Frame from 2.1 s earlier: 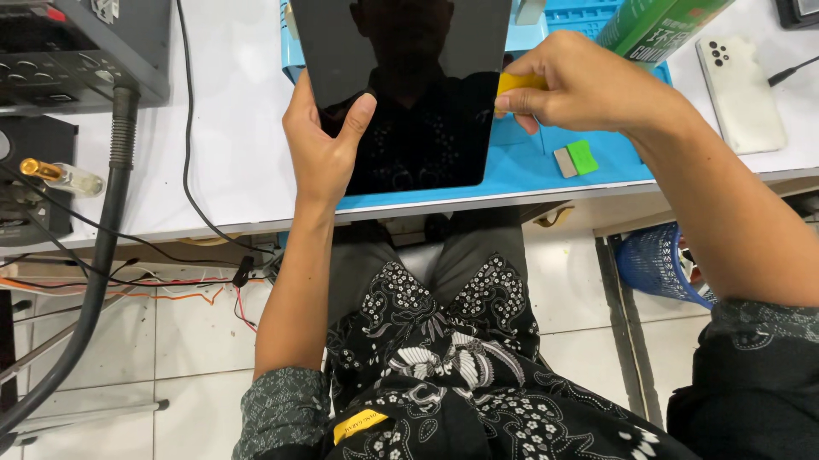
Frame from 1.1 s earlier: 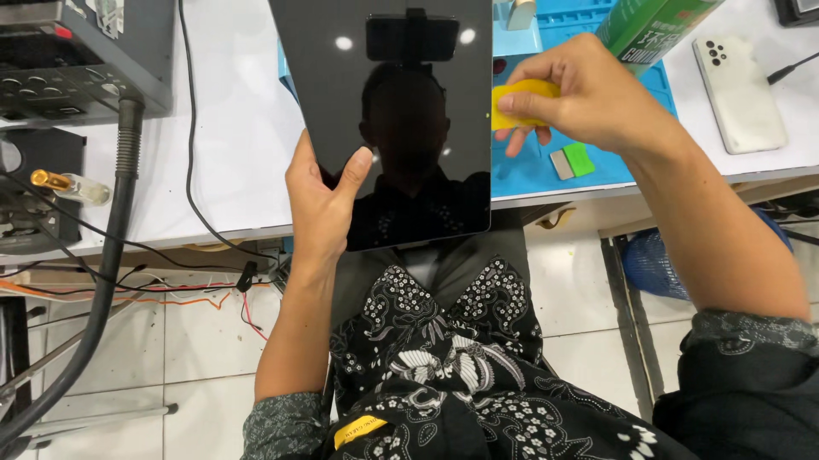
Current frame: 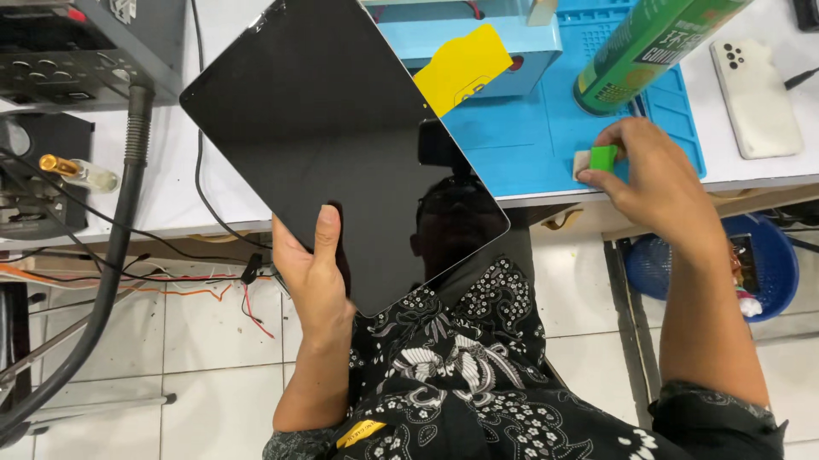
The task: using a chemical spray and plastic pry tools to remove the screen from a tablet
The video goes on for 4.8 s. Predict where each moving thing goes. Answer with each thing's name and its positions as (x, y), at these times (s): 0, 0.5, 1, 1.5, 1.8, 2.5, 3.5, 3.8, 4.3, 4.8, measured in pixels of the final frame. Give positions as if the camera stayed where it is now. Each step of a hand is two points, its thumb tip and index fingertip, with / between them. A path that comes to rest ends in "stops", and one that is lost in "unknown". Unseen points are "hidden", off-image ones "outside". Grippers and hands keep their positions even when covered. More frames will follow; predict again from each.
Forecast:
black tablet: (343, 147) (352, 159) (354, 158) (358, 157) stops
yellow plastic pry card: (463, 69) (472, 93) (476, 99) (479, 100) (475, 102) (484, 102) (488, 102) (485, 103) (489, 96) (480, 101)
green-handled scraper blade: (596, 161) (512, 156) (496, 158) (497, 157) (493, 161) (502, 153) (504, 153) (502, 154) (507, 147) (497, 155)
left hand: (328, 209)/(304, 181) (343, 225)/(304, 199) (342, 226)/(310, 197) (352, 226)/(317, 196) (356, 226)/(317, 195) (353, 226)/(315, 194) (355, 222)/(335, 198) (354, 222)/(335, 197) (348, 218)/(330, 193) (342, 214)/(324, 188)
right hand: (578, 180)/(594, 151) (499, 168)/(503, 161) (491, 162)/(491, 164) (492, 161)/(495, 165) (490, 162)/(492, 171) (489, 156)/(492, 168) (489, 155)/(488, 164) (489, 157)/(490, 169) (494, 152)/(490, 157) (486, 158)/(484, 145)

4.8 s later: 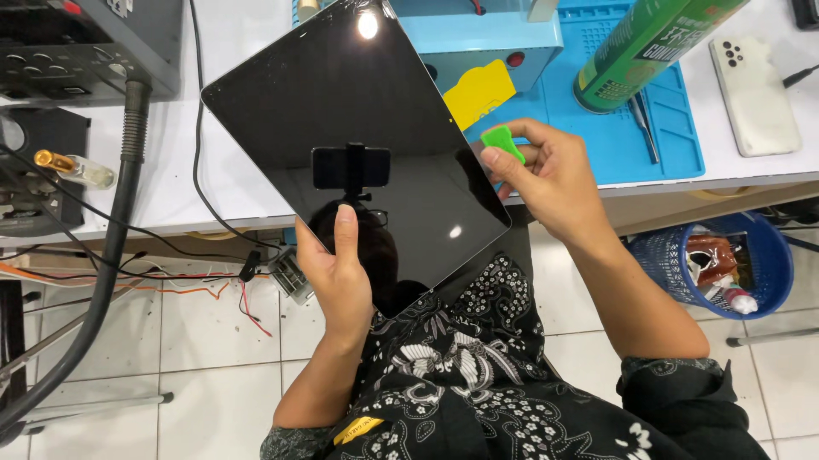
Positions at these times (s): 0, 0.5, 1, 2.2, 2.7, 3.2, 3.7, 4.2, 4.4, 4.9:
black tablet: (360, 148) (358, 153) (362, 169) (359, 169) (351, 163) (349, 163) (353, 161) stops
yellow plastic pry card: (480, 93) (477, 101) (477, 112) (472, 108) (468, 99) (465, 99) (471, 100) stops
green-handled scraper blade: (496, 148) (493, 157) (496, 167) (494, 161) (489, 156) (486, 155) (492, 149) (494, 152) stops
green spray can: (650, 45) (650, 45) hidden (585, 219) (659, 58) stops
left hand: (341, 208)/(322, 181) (335, 210)/(318, 182) (335, 224)/(315, 191) (336, 227)/(318, 195) (328, 223)/(311, 192) (332, 220)/(307, 188) (336, 218)/(308, 188) (339, 214)/(320, 193) (338, 215)/(318, 191) (345, 218)/(331, 198)
right hand: (485, 151)/(483, 138) (610, 77)/(622, 68) unknown

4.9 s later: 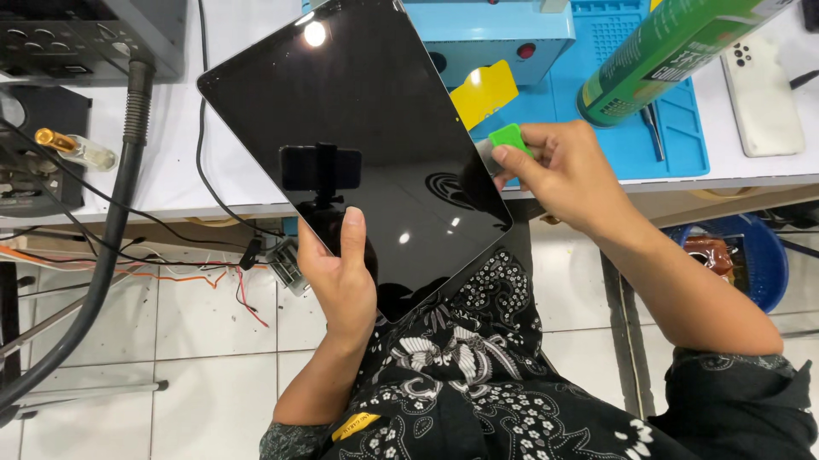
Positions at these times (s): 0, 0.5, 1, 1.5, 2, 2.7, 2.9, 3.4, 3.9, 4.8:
yellow plastic pry card: (484, 93) (490, 92) (492, 92) (494, 90) (493, 94) (499, 95) stops
left hand: (351, 205)/(337, 185) (347, 203)/(333, 184) (348, 203)/(329, 177) (342, 200)/(327, 179) (341, 204)/(330, 186) (339, 207)/(330, 188) (335, 203)/(326, 182) stops
right hand: (493, 148)/(492, 170) (496, 147)/(488, 153) (500, 148)/(489, 152) (498, 146)/(489, 153) (499, 152)/(490, 162) (500, 156)/(489, 160) (500, 155)/(487, 160) (500, 153)/(486, 157) (501, 159)/(490, 160) (503, 161)/(494, 168)

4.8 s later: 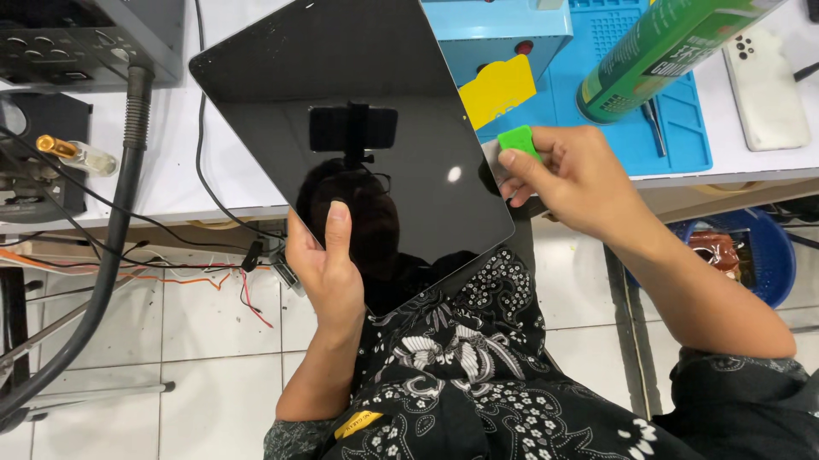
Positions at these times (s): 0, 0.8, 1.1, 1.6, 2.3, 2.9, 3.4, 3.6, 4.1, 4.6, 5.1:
black tablet: (360, 138) (367, 138) (373, 138) (371, 132) (375, 128) (372, 130) (374, 130) (376, 130) (372, 132) (361, 134) (354, 128)
yellow plastic pry card: (498, 91) (505, 93) (511, 87) (510, 90) (515, 86) (511, 87) (514, 87) (514, 89) (510, 88) (504, 88) (494, 81)
green-handled scraper blade: (512, 151) (519, 156) (527, 155) (523, 168) (527, 155) (523, 157) (525, 155) (525, 155) (523, 162) (520, 165) (510, 153)
left hand: (332, 205)/(323, 181) (332, 204)/(324, 176) (341, 203)/(330, 169) (339, 203)/(337, 181) (337, 193)/(331, 166) (338, 198)/(335, 177) (336, 196)/(333, 175) (336, 196)/(333, 175) (338, 198)/(334, 179) (327, 199)/(321, 173) (324, 197)/(311, 166)
right hand: (501, 159)/(492, 167) (512, 164)/(500, 172) (518, 161)/(509, 171) (519, 172)/(519, 191) (517, 166)/(505, 169) (519, 164)/(508, 170) (515, 164)/(507, 169) (514, 165)/(506, 169) (515, 168)/(506, 174) (526, 149)/(519, 148) (535, 159)/(522, 139)

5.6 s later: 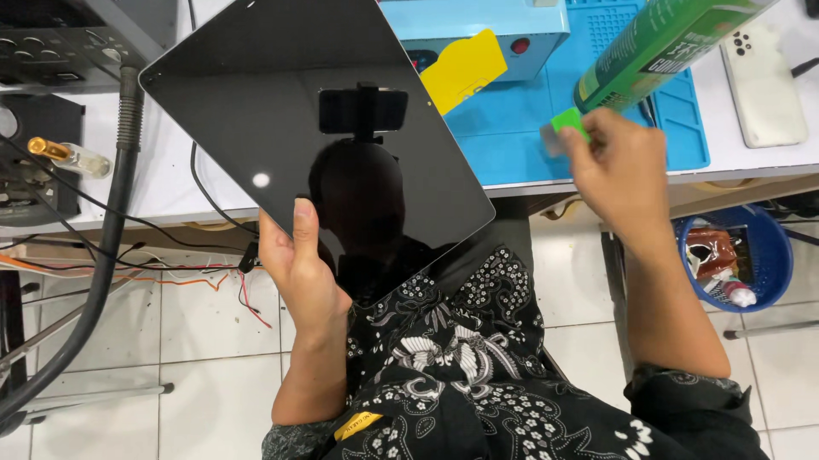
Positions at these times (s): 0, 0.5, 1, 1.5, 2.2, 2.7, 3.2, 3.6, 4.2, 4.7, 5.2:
black tablet: (325, 128) (374, 93) (400, 58) (400, 47) (400, 52) stops
yellow plastic pry card: (463, 70) (526, 74) (537, 73) (536, 51) (532, 75) (533, 78) (531, 84) stops
left hand: (299, 199)/(288, 174) (340, 137)/(321, 105) (358, 97)/(351, 76) (353, 75)/(344, 49) (355, 77)/(345, 46) stops
right hand: (583, 120)/(584, 136) (554, 50)/outside (515, 65)/(524, 79) (508, 52)/(523, 69) (503, 83)/(522, 103) (505, 87)/(525, 102) (505, 91)/(520, 102) (511, 93)/(532, 102) (511, 94)/(535, 108) (505, 106)/(510, 121) (499, 101)/(529, 123)

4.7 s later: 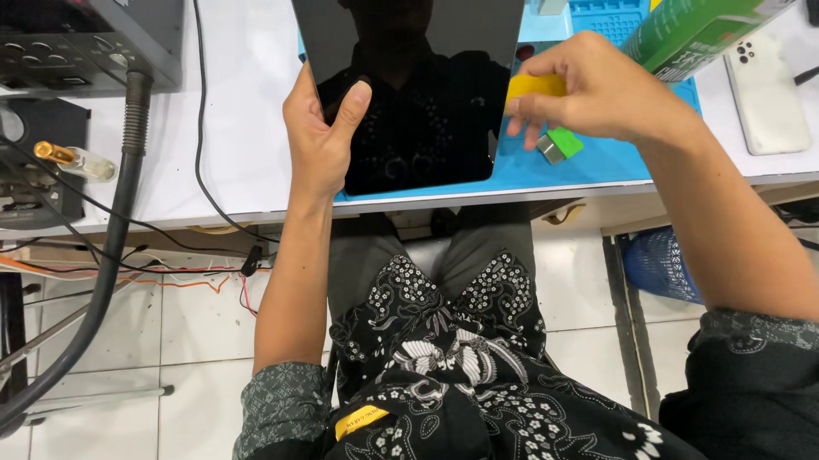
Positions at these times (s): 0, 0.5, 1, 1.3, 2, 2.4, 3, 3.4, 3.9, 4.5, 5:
yellow plastic pry card: (537, 92) (535, 92) (535, 94) (535, 95) (533, 99) (532, 104) stops
right hand: (510, 109)/(515, 125) (504, 104)/(535, 127) (505, 108)/(538, 129) (506, 108)/(538, 130) (505, 113)/(537, 133) (504, 117)/(534, 138) (502, 122)/(535, 142) (507, 125)/(521, 148) (506, 106)/(519, 137) (503, 115)/(530, 141) (503, 117)/(530, 140)

